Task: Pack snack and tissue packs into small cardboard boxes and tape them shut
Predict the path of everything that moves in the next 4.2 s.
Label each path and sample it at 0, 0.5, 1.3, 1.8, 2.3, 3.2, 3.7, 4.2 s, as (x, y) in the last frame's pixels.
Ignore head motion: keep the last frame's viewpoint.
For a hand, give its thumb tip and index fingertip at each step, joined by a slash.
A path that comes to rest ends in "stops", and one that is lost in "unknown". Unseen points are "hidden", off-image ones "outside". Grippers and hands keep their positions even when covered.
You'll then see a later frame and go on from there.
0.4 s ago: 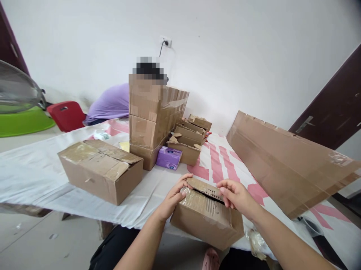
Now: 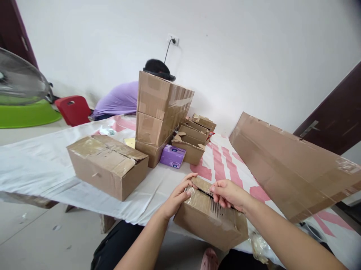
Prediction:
small cardboard box with printed flaps: (211, 214) (211, 215) (211, 215) (213, 215) (213, 213) (220, 213) (220, 217) hidden
teal snack pack: hidden hidden hidden hidden hidden (221, 210) (218, 210) (219, 196)
left hand: (192, 193)/(196, 190) (192, 193)/(196, 191) (192, 194)/(196, 191) (192, 193)/(197, 190) (190, 192)/(197, 190) (194, 223)/(191, 177) (195, 223)/(197, 180) unknown
right hand: (211, 189)/(212, 194) (206, 196)/(210, 196) (225, 192)/(229, 194) (257, 234)/(260, 241) (263, 223)/(257, 223) (235, 213)/(236, 208) (231, 219)/(231, 225) (242, 200)/(232, 196)

